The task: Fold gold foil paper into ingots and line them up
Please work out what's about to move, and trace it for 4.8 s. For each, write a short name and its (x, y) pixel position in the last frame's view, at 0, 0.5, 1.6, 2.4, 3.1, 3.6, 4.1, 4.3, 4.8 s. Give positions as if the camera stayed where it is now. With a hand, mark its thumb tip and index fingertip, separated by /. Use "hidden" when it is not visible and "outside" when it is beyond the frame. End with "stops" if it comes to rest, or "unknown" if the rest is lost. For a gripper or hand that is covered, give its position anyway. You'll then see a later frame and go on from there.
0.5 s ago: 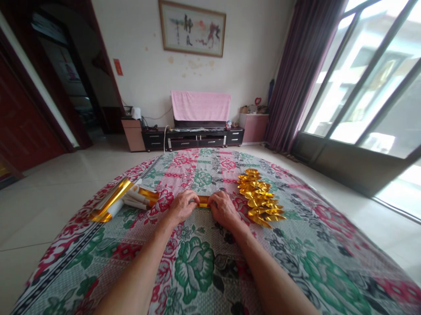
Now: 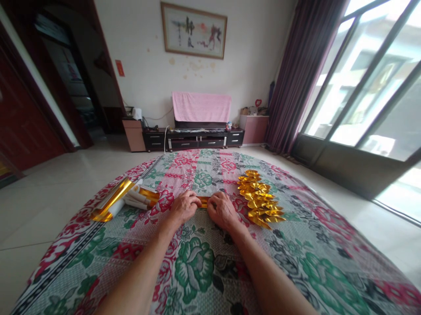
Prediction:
left hand: (194, 204)/(201, 206) (200, 205)/(201, 205) (202, 204)/(198, 204) (198, 205)/(199, 204) (197, 202)/(199, 194) (199, 197)/(199, 186) (200, 198)/(201, 188) (201, 199)/(201, 188) (200, 199)/(202, 191)
right hand: (211, 203)/(208, 206) (208, 204)/(209, 207) (215, 204)/(209, 206) (216, 204)/(212, 191) (213, 204)/(207, 193) (210, 199)/(209, 190) (212, 197)/(208, 194) stops

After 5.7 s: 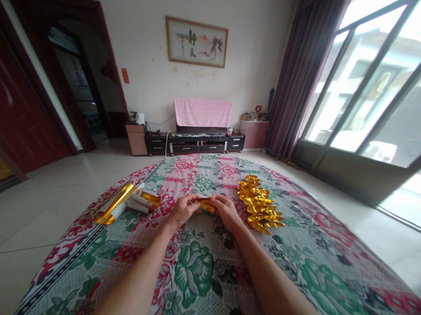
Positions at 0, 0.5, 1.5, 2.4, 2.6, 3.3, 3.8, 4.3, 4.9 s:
left hand: (201, 204)/(204, 198) (199, 204)/(200, 199) (199, 202)/(200, 194) (197, 206)/(200, 206) (198, 205)/(200, 203) (197, 202)/(200, 199) (195, 202)/(195, 188) (196, 201)/(198, 190) (198, 201)/(200, 188)
right hand: (211, 200)/(210, 201) (211, 204)/(210, 193) (213, 197)/(212, 192) (213, 197)/(212, 193) (211, 198)/(210, 194) (215, 193)/(207, 199) (207, 200)/(206, 203) (207, 201)/(205, 203) (208, 203)/(209, 191)

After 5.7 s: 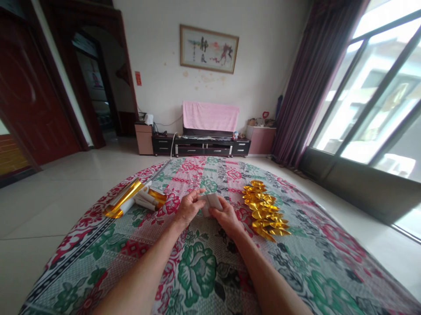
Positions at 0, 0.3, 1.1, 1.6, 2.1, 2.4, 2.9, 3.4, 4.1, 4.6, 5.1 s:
gold foil paper sheet: (211, 204) (208, 206) (206, 208) (206, 210) (206, 210) (206, 209) (206, 208) (205, 210) (206, 214) stops
left hand: (206, 201)/(206, 191) (205, 201)/(204, 190) (205, 202)/(208, 194) (203, 204)/(209, 195) (207, 203)/(209, 197) (204, 199)/(204, 198) (204, 197)/(204, 199) (201, 200)/(202, 204) (200, 203)/(200, 207) stops
right hand: (210, 208)/(209, 197) (217, 198)/(209, 201) (205, 209)/(207, 204) (209, 207)/(208, 202) (209, 207)/(209, 201) (211, 206)/(212, 199) (213, 204)/(213, 198) (214, 205)/(213, 198) (215, 207)/(210, 204) (215, 208)/(210, 204) (213, 207)/(210, 211)

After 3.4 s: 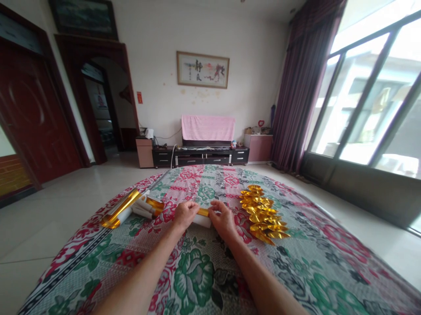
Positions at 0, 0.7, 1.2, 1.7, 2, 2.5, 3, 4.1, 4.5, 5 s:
left hand: (198, 206)/(199, 210) (197, 210)/(198, 214) (199, 210)/(198, 215) (199, 209)/(198, 215) (199, 210)/(197, 216) (200, 214)/(202, 220) (199, 216)/(202, 222) (199, 216)/(202, 221) (197, 216)/(200, 220) (195, 216)/(200, 219)
right hand: (210, 210)/(210, 204) (212, 213)/(207, 209) (212, 214)/(207, 210) (210, 213)/(207, 217) (211, 213)/(208, 218) (209, 215)/(207, 220) (208, 214)/(204, 221) (212, 218)/(209, 223) (215, 218)/(211, 222) (214, 214)/(212, 220)

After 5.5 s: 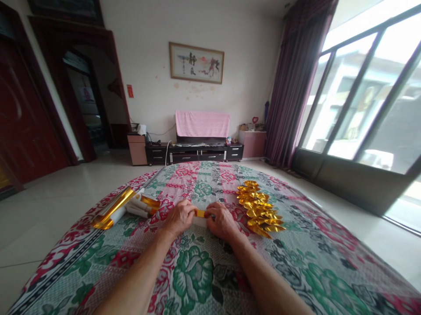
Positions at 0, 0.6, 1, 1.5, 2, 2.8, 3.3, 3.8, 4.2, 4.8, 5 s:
left hand: (193, 211)/(198, 212) (194, 212)/(199, 212) (194, 221)/(203, 212) (195, 217)/(205, 214) (193, 215)/(203, 211) (195, 214)/(206, 213) (194, 214)/(205, 215) (196, 216)/(207, 216) (199, 218)/(204, 218) (200, 212)/(202, 214) (200, 212)/(202, 214)

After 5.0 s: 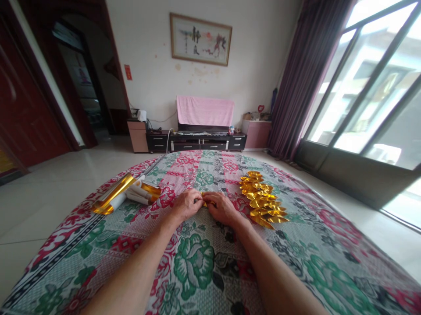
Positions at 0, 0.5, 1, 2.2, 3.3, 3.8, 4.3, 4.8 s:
left hand: (202, 201)/(203, 202) (201, 200)/(203, 202) (201, 200)/(202, 201) (201, 201)/(203, 202) (198, 199)/(202, 200) (197, 199)/(202, 196) stops

